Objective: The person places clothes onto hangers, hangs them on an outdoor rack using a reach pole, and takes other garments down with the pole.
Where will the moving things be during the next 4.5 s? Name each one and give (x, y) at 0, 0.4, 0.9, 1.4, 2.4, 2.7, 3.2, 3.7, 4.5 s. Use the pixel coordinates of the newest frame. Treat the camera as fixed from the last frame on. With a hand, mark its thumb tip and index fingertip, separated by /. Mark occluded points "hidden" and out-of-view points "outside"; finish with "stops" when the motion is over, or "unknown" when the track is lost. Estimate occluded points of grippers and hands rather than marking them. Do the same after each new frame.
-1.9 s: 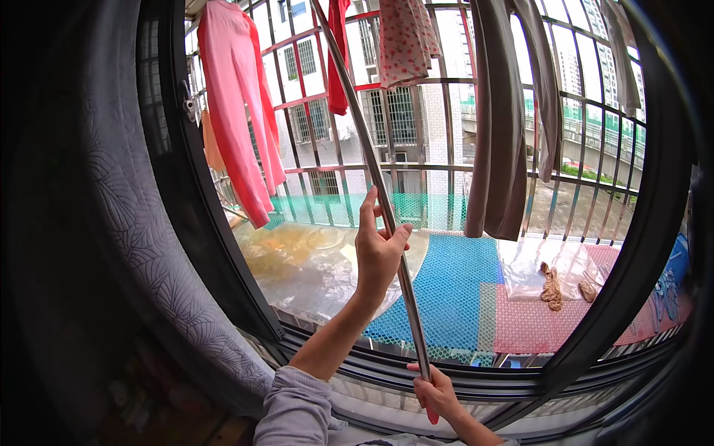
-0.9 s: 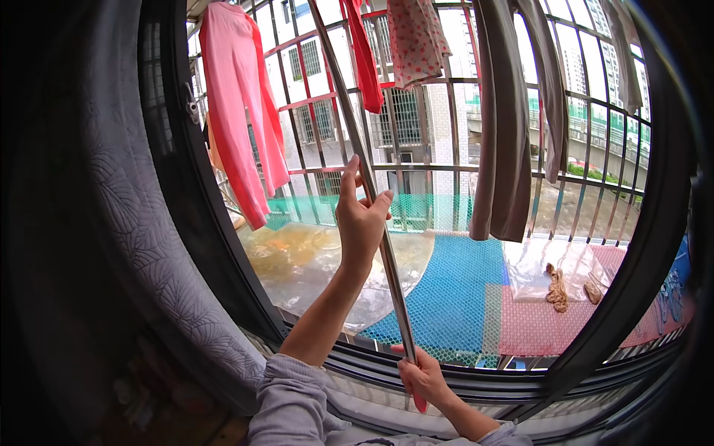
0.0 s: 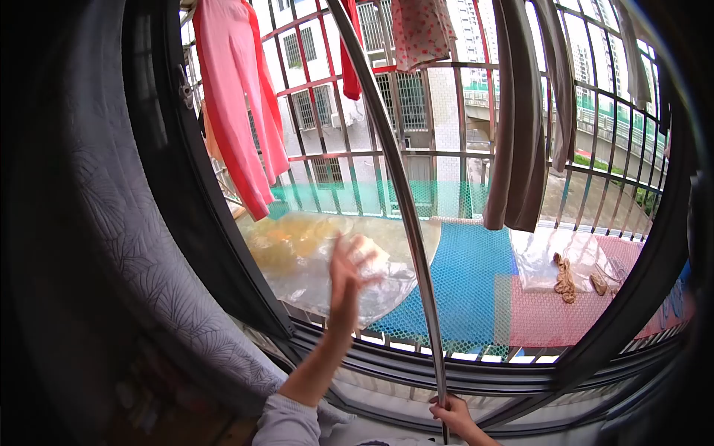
metal reach pole with pink grip: (406, 206) (367, 290) (493, 423) (604, 412) hidden hidden hidden hidden hidden
pale wire hanger: hidden (299, 119) (459, 324) hidden (649, 330) (648, 315) (630, 291) stops
left hand: (353, 270)/(344, 232) (285, 172)/(301, 165) (388, 260)/(424, 235) unknown
right hand: (431, 410)/(433, 402) (444, 433)/(455, 438) outside outside unknown

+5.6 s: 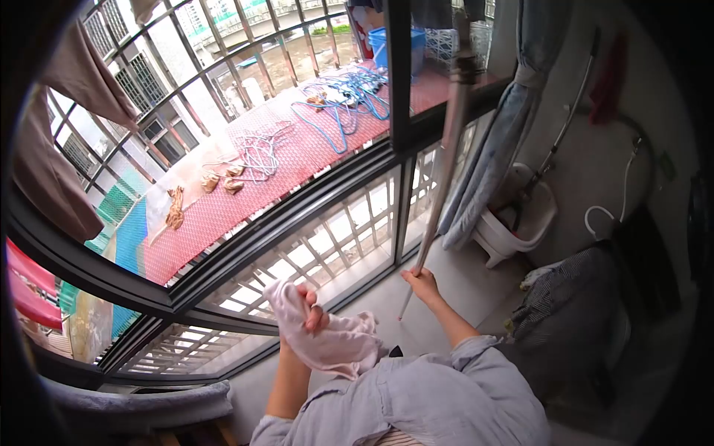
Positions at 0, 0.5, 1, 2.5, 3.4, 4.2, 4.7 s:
metal reach pole with pink grip: (440, 201) (403, 185) (405, 189) (412, 190) stops
pale pink long-sleeved top: (329, 334) (259, 346) (269, 323) (236, 376) (238, 378) (243, 423) (235, 377)
left hand: (285, 298)/(302, 289) (215, 320)/(225, 307) (217, 314)/(226, 302) (220, 394)/(235, 386) (214, 411)/(209, 397) (186, 439)/(191, 435) (176, 378)/(178, 368)
right hand: (404, 273)/(409, 280) (387, 224)/(393, 226) (391, 225)/(400, 217) (201, 348)/(207, 351) (227, 340)/(223, 338) (215, 397)/(214, 395) (314, 133)/(321, 130)

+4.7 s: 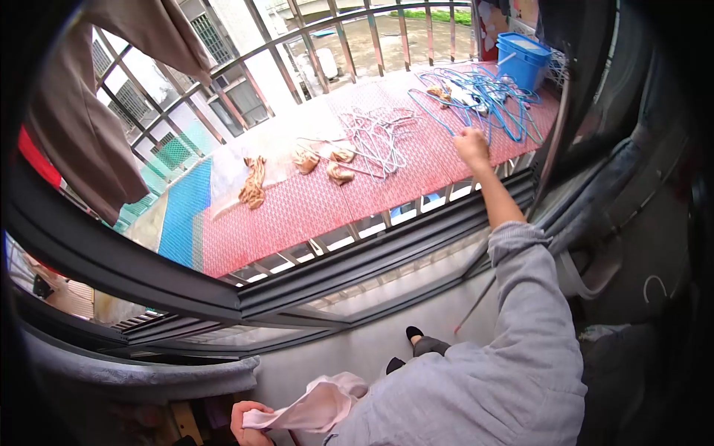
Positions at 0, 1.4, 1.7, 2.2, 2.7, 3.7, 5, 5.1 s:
pale pink long-sleeved top: (316, 406) (225, 409) (214, 428) (189, 443) (189, 441) (190, 441) (333, 395) (330, 386)
blue hanger: (446, 111) (301, 388) (257, 407) (185, 398) (153, 410) (170, 419) (285, 410) (276, 408)
left hand: (253, 416)/(256, 404) (202, 397)/(206, 386) (196, 421)/(198, 407) (169, 427)/(158, 420) (143, 442)/(132, 434) outside/(138, 444) (236, 411)/(248, 411) (222, 411)/(233, 408)
right hand: (454, 139)/(460, 136) (288, 413)/(291, 409) (232, 423)/(235, 420) (166, 419)/(161, 409) (242, 408)/(239, 401) (198, 390)/(182, 381) (432, 319)/(434, 307) (509, 231)/(520, 218)

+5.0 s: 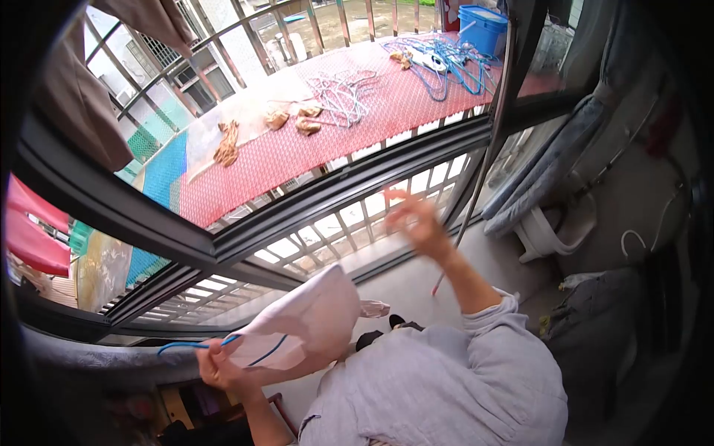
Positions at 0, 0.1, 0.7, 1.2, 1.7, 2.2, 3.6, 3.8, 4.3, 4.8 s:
metal reach pole with pink grip: (482, 178) (482, 178) (383, 189) (263, 256) (210, 287) (154, 318) (67, 305) (37, 282) (20, 270) (32, 276)
pale pink long-sleeved top: (307, 323) (304, 312) (297, 344) outside outside outside hidden hidden hidden hidden
blue hanger: (259, 346) (250, 342) (250, 311) (184, 365) (150, 398) (141, 350) hidden hidden hidden hidden
left hand: (208, 346)/(221, 347) (195, 346)/(206, 344) (197, 277)/(222, 288) (134, 335)/(169, 346) (113, 380)/(140, 385) (123, 414)/(111, 385) unknown
right hand: (394, 222)/(396, 211) (465, 157)/(474, 145) (393, 242)/(405, 251) (321, 313)/(327, 313) (295, 345)/(295, 339) (242, 372)/(238, 361) (198, 346)/(205, 345) (140, 329)/(145, 330) (86, 304)/(94, 307) (95, 311)/(100, 309)

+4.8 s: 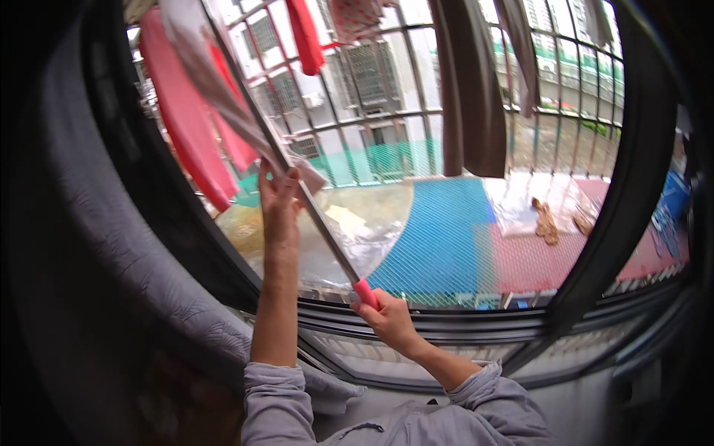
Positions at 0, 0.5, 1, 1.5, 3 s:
metal reach pole with pink grip: (279, 156) (372, 278) (636, 320) (655, 320) (652, 304)
left hand: (296, 171)/(272, 157) (354, 220)/(373, 190) (657, 339)/(664, 310) (648, 356)/(651, 348) (649, 330)/(649, 326)
right hand: (357, 307)/(365, 309) (447, 400)/(452, 396) (605, 417)/(606, 412) unknown

